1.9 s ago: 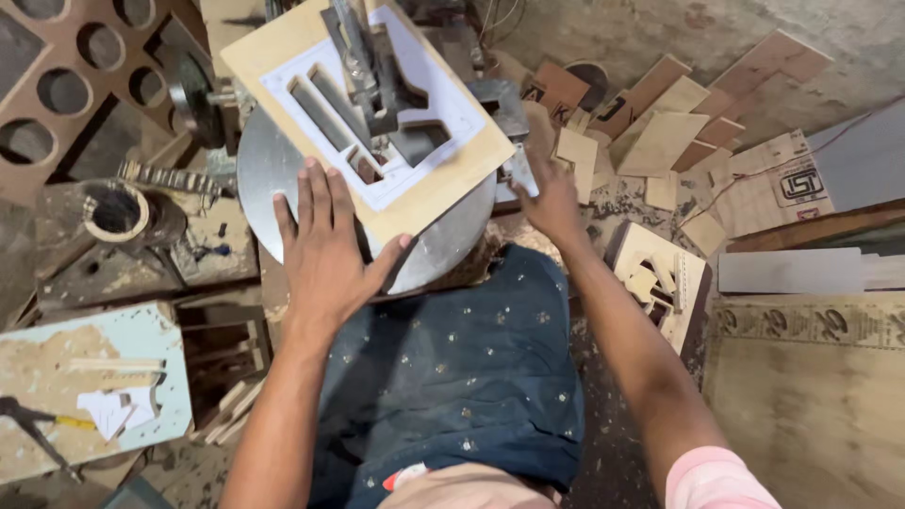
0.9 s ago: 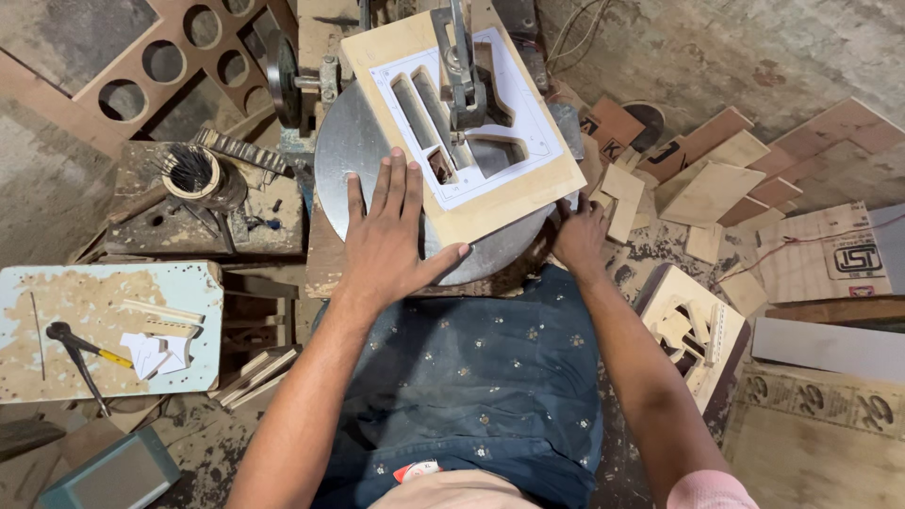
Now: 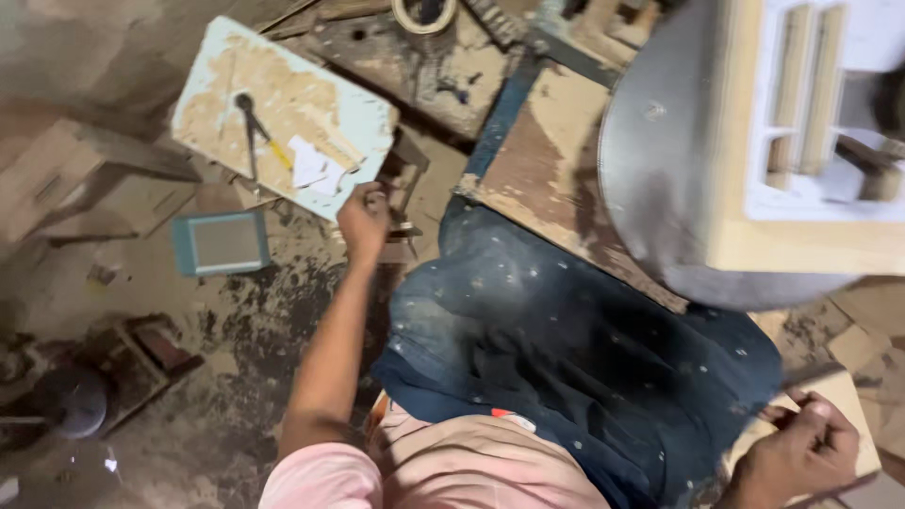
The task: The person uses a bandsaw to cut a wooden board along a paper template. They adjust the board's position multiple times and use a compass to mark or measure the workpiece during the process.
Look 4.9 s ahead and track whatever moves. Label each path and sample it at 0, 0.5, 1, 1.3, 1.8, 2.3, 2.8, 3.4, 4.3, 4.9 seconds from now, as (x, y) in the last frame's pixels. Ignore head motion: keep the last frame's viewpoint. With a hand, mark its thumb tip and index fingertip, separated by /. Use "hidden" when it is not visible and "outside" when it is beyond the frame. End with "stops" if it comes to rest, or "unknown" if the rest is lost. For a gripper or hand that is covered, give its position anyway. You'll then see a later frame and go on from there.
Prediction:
metal pincers with yellow handle band: (259, 136) (257, 131) (214, 102) (389, 207) (664, 366) (686, 345) (707, 265) (709, 254) (767, 266) (774, 262)
left hand: (376, 187)/(377, 178) (259, 154)/(242, 146) (199, 162)/(181, 130) (301, 262)/(313, 220) (574, 169)/(570, 170) outside outside outside outside outside
right hand: (810, 413)/(798, 409) (792, 397)/(794, 396) (671, 376)/(674, 362) (498, 351)/(554, 284) (639, 385)/(620, 352) (680, 385)/(629, 331) (723, 287)/(657, 242) (728, 263)/(660, 235) (765, 282)/(726, 290) (782, 277)/(752, 297)

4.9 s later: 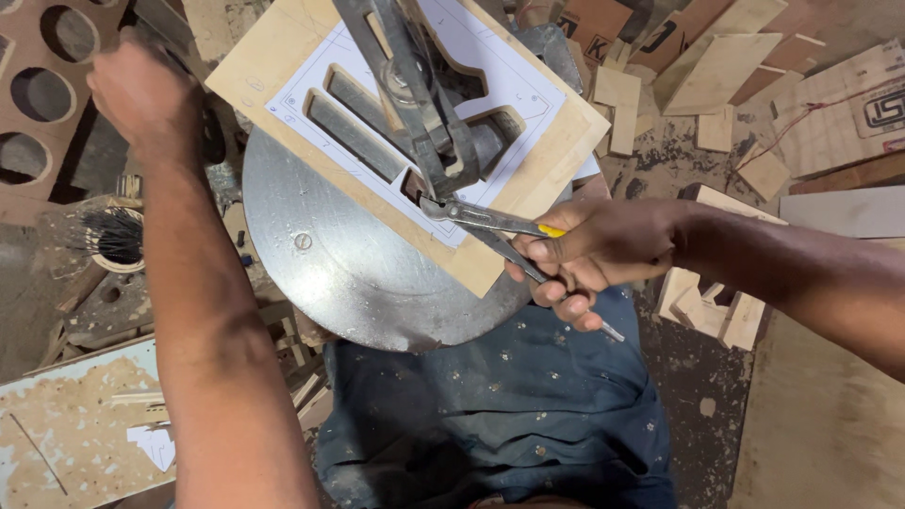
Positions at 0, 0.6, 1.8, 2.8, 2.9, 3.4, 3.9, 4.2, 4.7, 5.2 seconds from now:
metal pincers with yellow handle band: (512, 243) (487, 297) (506, 248) (451, 271) stops
left hand: (156, 55)/(146, 33) (156, 50)/(148, 36) (171, 53)/(144, 35) (360, 256)/(309, 215) (363, 253)/(312, 212) (360, 250)/(322, 208) (363, 253)/(327, 210) (363, 252)/(328, 210) (363, 257)/(330, 216) (363, 257)/(331, 217)
right hand: (527, 250)/(528, 278) (504, 324)/(451, 314) (519, 258)/(496, 287) (453, 285)/(427, 293) (451, 288)/(415, 287) (444, 287)/(405, 279) (442, 286)/(410, 278) (442, 273)/(410, 283) (445, 281)/(389, 258) (440, 282)/(411, 289)

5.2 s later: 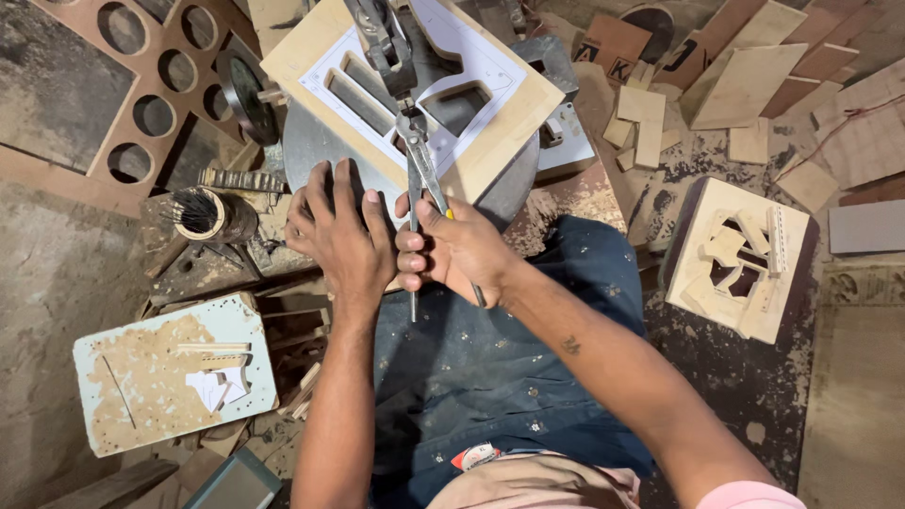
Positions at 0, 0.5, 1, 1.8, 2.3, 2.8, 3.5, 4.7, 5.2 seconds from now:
metal pincers with yellow handle band: (427, 195) (467, 340) (480, 364) (485, 290) (469, 302) (479, 309) (463, 221) (476, 181) (480, 184)
left hand: (371, 198)/(348, 165) (368, 253)/(343, 227) (458, 388)/(464, 368) (252, 80)/(222, 65) (253, 67)/(239, 63) (247, 65)/(235, 61) (238, 78)/(228, 86) (233, 63)/(213, 64) (230, 70)/(213, 64)
right hand: (422, 201)/(402, 212) (470, 341)/(442, 348) (480, 380)/(467, 383) (493, 291)/(481, 297) (490, 284)/(477, 281) (480, 271)/(471, 272) (480, 238)/(438, 245) (476, 196)/(477, 223) (485, 200)/(472, 228)

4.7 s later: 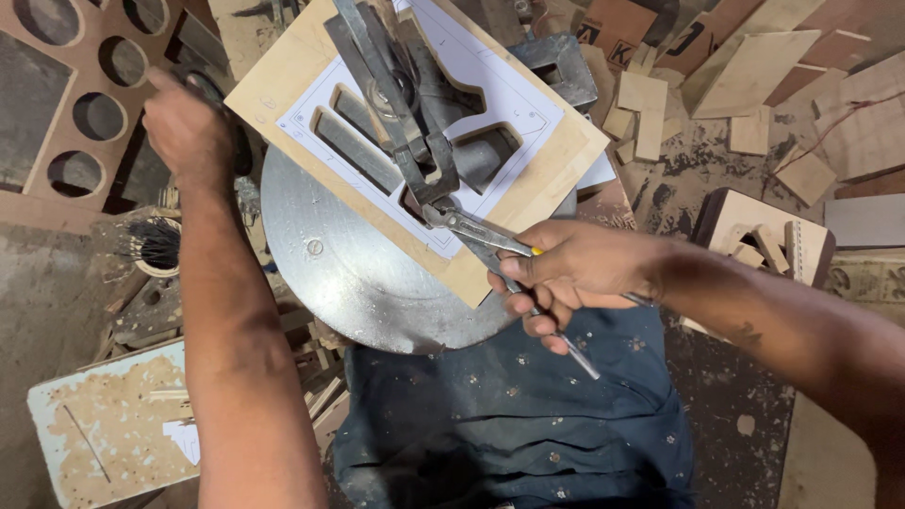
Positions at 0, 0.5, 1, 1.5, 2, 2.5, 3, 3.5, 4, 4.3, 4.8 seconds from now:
wooden board with paper template: (419, 130) (419, 130) (419, 130) (419, 130) (409, 127) (423, 122) (443, 110) (447, 107) (451, 107) (473, 106) (488, 110)
metal pincers with yellow handle band: (512, 262) (514, 260) (596, 392) (652, 31) (552, 47) (557, 77) (557, 77) hidden hidden hidden hidden
left hand: (190, 74)/(164, 75) (187, 84)/(164, 75) (223, 117)/(171, 80) (315, 382)/(291, 368) (491, 298)/(468, 255) (446, 291)/(410, 243) (452, 281)/(406, 226) (451, 280)/(410, 224) stops
right hand: (504, 264)/(505, 293) (514, 268)/(496, 293) (602, 388)/(590, 393) (639, 22)/(649, 17) (560, 61)/(549, 44) (570, 147)/(570, 117) (562, 178)/(561, 149) (559, 183)/(560, 147) (476, 263)/(470, 192) (468, 270)/(470, 197) (466, 279)/(476, 201)

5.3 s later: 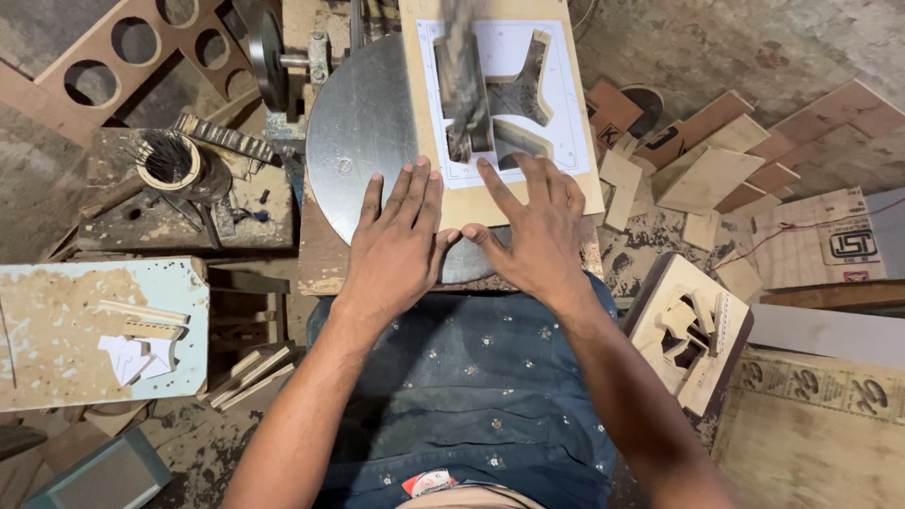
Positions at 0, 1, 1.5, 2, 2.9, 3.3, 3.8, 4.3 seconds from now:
wooden board with paper template: (501, 105) (484, 93) (483, 90) (503, 90) stops
left hand: (452, 228)/(430, 174) (465, 224)/(435, 177) (465, 220)/(436, 171) (457, 219)/(436, 165) (450, 215)/(434, 159) (450, 212)/(433, 158) (449, 208)/(431, 153) (444, 225)/(443, 183)
right hand: (461, 228)/(482, 162) (474, 222)/(482, 155) (474, 217)/(481, 150) (466, 216)/(486, 151) stops

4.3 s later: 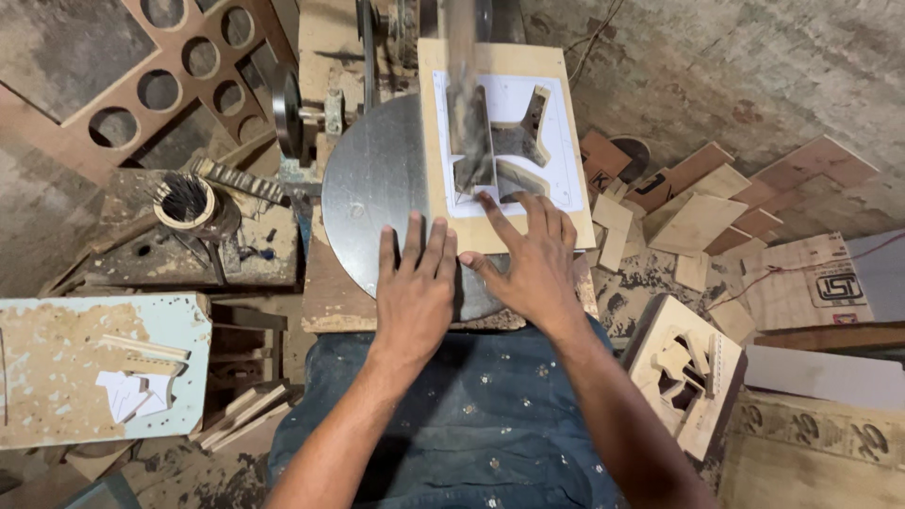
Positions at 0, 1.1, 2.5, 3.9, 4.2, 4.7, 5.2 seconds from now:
wooden board with paper template: (505, 144) (516, 172) (522, 263) (530, 242) (541, 214) (520, 164) (494, 149)
left hand: (446, 269)/(447, 230) (456, 264)/(434, 222) (425, 226)/(426, 181) (431, 247)/(419, 195) (444, 260)/(421, 203) (458, 285)/(433, 224) (478, 300)/(443, 235)
right hand: (467, 258)/(488, 199) (530, 151)/(542, 75) (562, 290)/(623, 233) (576, 258)/(624, 197) (462, 315)/(504, 254) (511, 281)/(502, 223) (526, 265)/(502, 216)

